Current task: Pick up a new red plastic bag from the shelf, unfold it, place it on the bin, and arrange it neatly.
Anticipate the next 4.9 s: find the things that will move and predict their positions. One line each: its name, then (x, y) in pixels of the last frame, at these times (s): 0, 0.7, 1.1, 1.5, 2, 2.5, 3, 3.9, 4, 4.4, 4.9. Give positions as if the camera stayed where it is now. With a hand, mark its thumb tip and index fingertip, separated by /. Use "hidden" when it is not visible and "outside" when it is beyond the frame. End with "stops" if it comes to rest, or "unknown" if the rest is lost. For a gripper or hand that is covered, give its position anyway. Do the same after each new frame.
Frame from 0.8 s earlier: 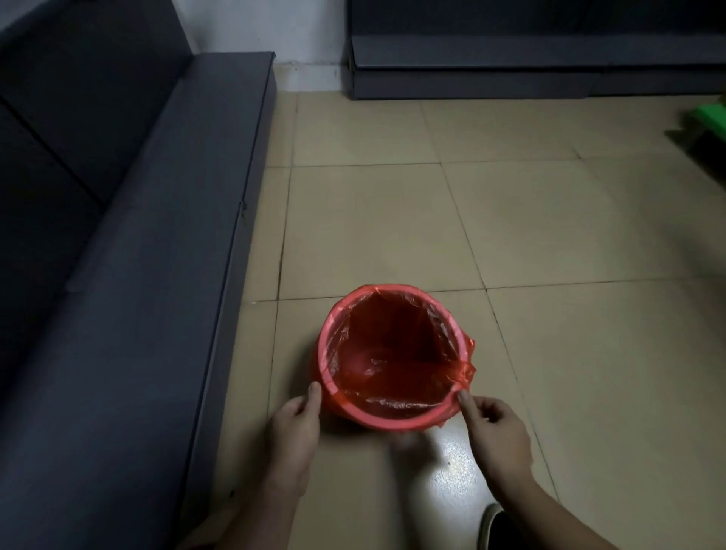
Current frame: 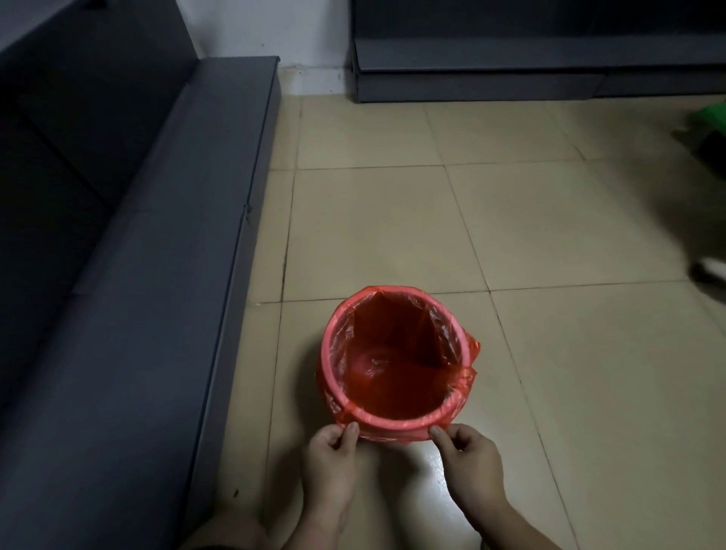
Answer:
left hand: (354, 425)/(356, 435) (322, 361)/(321, 359) (316, 367)/(319, 366) (307, 356)/(303, 354) (337, 312)/(338, 321) (343, 320)/(340, 326) (348, 387)/(344, 417) (386, 436)/(391, 450) (387, 435)/(391, 452) (335, 400)/(335, 398) (338, 403)/(336, 404)
right hand: (432, 429)/(436, 447) (459, 353)/(462, 353) (473, 356)/(468, 360) (476, 343)/(475, 341) (444, 306)/(444, 312) (442, 316)/(443, 319) (473, 355)/(481, 387) (459, 407)/(458, 425) (459, 408)/(457, 423) (475, 356)/(468, 370) (471, 370)/(467, 374)

